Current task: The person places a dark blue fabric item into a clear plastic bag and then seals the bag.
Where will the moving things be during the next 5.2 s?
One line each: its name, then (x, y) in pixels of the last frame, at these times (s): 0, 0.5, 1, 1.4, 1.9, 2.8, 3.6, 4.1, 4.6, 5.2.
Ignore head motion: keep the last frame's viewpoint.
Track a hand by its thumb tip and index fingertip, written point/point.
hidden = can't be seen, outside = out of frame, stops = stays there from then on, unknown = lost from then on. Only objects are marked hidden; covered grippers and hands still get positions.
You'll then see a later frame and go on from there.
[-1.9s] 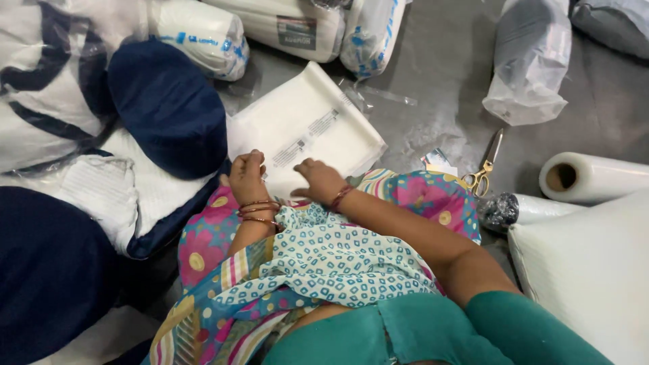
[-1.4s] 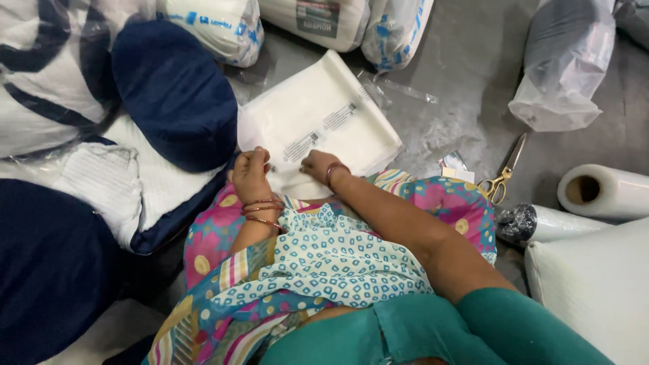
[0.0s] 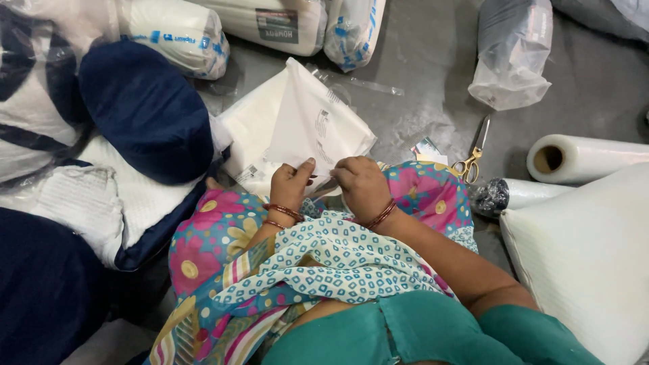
translucent plastic bag: (307, 127) (310, 123) (317, 135) (409, 117) (306, 154) (310, 136) (289, 150) (309, 160) (294, 96) (290, 152)
left hand: (311, 161)/(307, 176) (316, 170)/(318, 170) (290, 150)/(283, 140) (329, 95)/(327, 44) (420, 164)/(409, 153) (383, 179)/(388, 167) (267, 85)/(258, 84) (298, 111)/(298, 112) (338, 194)/(341, 189) (313, 164)/(314, 165)
right hand: (339, 181)/(332, 172) (330, 179)/(340, 176) (350, 142)/(354, 137) (524, 103)/(532, 114) (403, 189)/(397, 180) (329, 177)/(328, 169) (224, 351)/(220, 335) (270, 310)/(252, 299) (312, 178)/(304, 174) (325, 216)/(326, 216)

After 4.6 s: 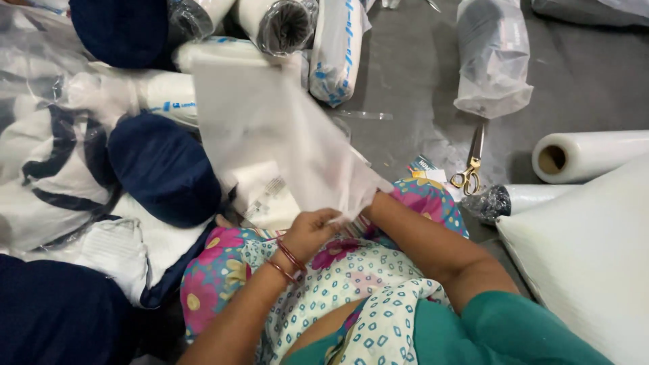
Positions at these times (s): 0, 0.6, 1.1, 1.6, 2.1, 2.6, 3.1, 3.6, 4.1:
translucent plastic bag: (284, 137) (288, 186) (304, 172) (332, 196) (262, 183) (273, 173) (273, 179) (273, 176) (273, 182)
dark blue fabric pillow: (164, 169) (164, 169) (163, 174) (176, 181) (435, 225) (438, 253) (447, 237) (451, 241) (446, 243)
left hand: (335, 218)/(339, 212) (312, 194)/(314, 194) (333, 193)/(328, 182) (332, 196)/(332, 196) (294, 197)/(294, 196) (286, 198)/(284, 200) (287, 199)/(286, 201) (294, 197)/(295, 200) (301, 195)/(299, 195)
right hand: (314, 206)/(307, 204) (325, 239)/(327, 239) (193, 211)/(182, 194) (227, 139)/(217, 128) (491, 173)/(484, 165) (425, 216)/(395, 203) (397, 288)/(369, 231) (410, 265)/(374, 206) (404, 247)/(371, 204)

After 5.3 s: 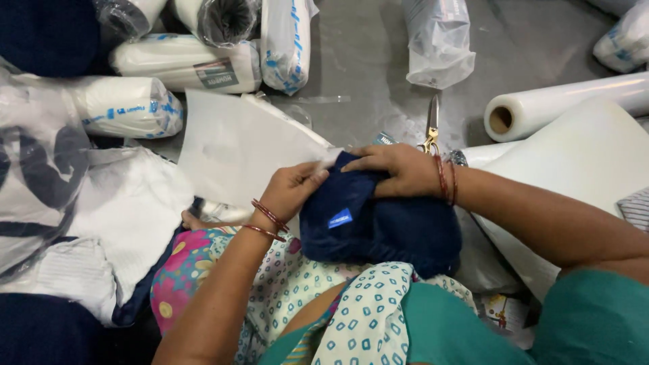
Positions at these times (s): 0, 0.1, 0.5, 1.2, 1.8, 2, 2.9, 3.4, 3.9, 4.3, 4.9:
translucent plastic bag: (248, 147) (244, 134) (240, 123) (264, 116) (272, 141) (265, 141) (266, 150) (252, 159) (251, 159) (293, 126) (291, 138)
dark blue fabric pillow: (380, 218) (378, 219) (378, 223) (375, 208) (386, 218) (382, 212) (383, 219) (380, 209) (383, 212) (406, 186) (404, 194)
left hand: (324, 176)/(328, 169) (329, 184)/(333, 176) (317, 192)/(324, 170) (297, 187)/(299, 184) (339, 191)/(329, 196) (341, 193)/(331, 197) (336, 203)/(329, 204) (336, 216)/(329, 215) (338, 222)/(336, 217) (348, 208)/(345, 206) (357, 178)/(349, 170)
right hand: (379, 195)/(347, 166) (377, 201)/(345, 156) (372, 200)/(345, 169) (382, 176)/(365, 142) (374, 179)/(353, 153) (368, 171)/(349, 147) (363, 186)/(337, 173) (356, 180)/(348, 141) (368, 198)/(342, 162) (379, 191)/(359, 158) (387, 194)/(375, 151)

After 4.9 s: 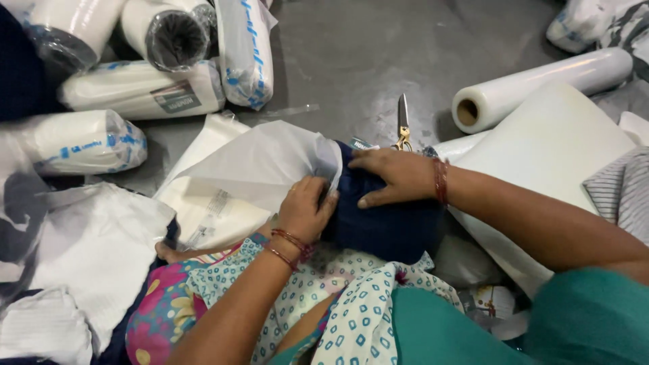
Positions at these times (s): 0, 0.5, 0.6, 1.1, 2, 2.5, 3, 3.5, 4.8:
translucent plastic bag: (262, 162) (235, 186) (235, 183) (251, 168) (233, 128) (201, 126) (216, 172) (202, 188) (228, 222)
dark blue fabric pillow: (380, 205) (363, 212) (361, 212) (361, 215) (387, 234) (377, 214) (368, 224) (374, 223) (371, 191)
left hand: (333, 194)/(324, 187) (312, 211)/(294, 207) (314, 201)/(294, 193) (318, 182)/(312, 185) (322, 210)/(316, 209) (320, 225)/(316, 222) (301, 217)/(296, 221) (314, 222)/(315, 224) (306, 209)/(296, 206)
right hand: (363, 208)/(347, 165) (342, 252)/(318, 212) (339, 256)/(318, 216) (334, 266)/(317, 223) (372, 210)/(339, 171) (371, 219)/(335, 195) (354, 236)/(321, 222) (345, 239)/(316, 221) (348, 235)/(319, 210)

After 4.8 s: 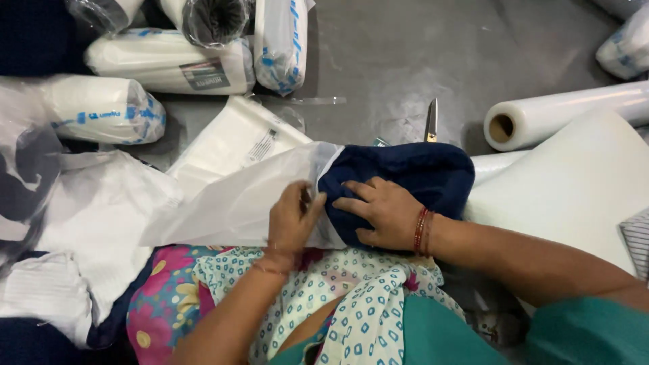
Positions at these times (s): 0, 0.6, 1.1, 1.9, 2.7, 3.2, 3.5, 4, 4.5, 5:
translucent plastic bag: (243, 203) (245, 205) (231, 202) (234, 193) (226, 207) (232, 213) (216, 161) (229, 177) (224, 174) (237, 180)
dark blue fabric pillow: (393, 191) (392, 192) (387, 190) (383, 236) (386, 247) (387, 234) (382, 213) (378, 218) stops
left hand: (323, 200)/(313, 195) (337, 201)/(328, 205) (353, 223)/(343, 226) (339, 249)/(331, 249) (366, 212)/(362, 211) (355, 225)/(351, 226) (354, 232)/(349, 230) (336, 192)/(322, 191) (359, 196)/(353, 193) (351, 195)/(343, 198)
right hand: (363, 233)/(337, 203) (363, 239)/(339, 208) (352, 250)/(340, 229) (374, 231)/(351, 203) (378, 232)/(360, 212) (398, 224)/(364, 175) (396, 234)/(364, 191) (374, 239)/(349, 216) (365, 238)/(355, 220) (364, 236)/(354, 211)

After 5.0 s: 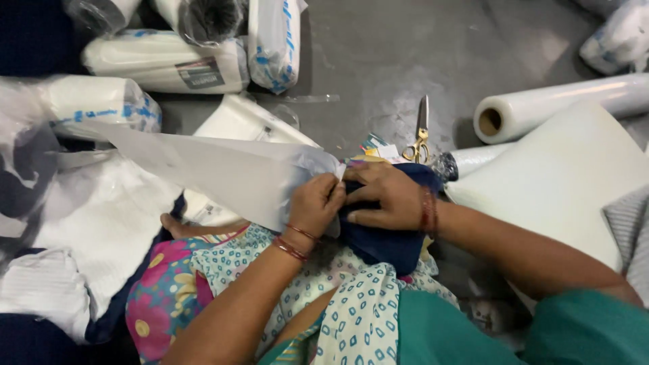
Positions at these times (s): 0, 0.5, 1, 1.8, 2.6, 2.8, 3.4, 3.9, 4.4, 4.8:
translucent plastic bag: (228, 172) (225, 171) (230, 138) (230, 134) (288, 94) (286, 105) (293, 87) (285, 94) (279, 73) (319, 54)
dark blue fabric pillow: (367, 208) (365, 209) (362, 187) (367, 183) (367, 193) (369, 194) (381, 176) (377, 169) (369, 163) (374, 154)
left hand: (344, 185)/(336, 188) (353, 194)/(345, 197) (340, 177)/(332, 176) (361, 199)/(358, 189) (327, 187)/(312, 153) (329, 178)/(319, 147) (338, 170)/(326, 162) (370, 172)/(360, 169) (391, 177)/(385, 173) (360, 176)/(346, 151)
right hand: (358, 225)/(347, 200) (379, 254)/(353, 216) (376, 173)/(369, 157) (390, 184)/(381, 149) (408, 179)/(396, 180) (412, 165)/(406, 152) (374, 216)/(360, 172) (370, 207)/(365, 173) (364, 145)/(346, 133) (369, 175)/(359, 163)

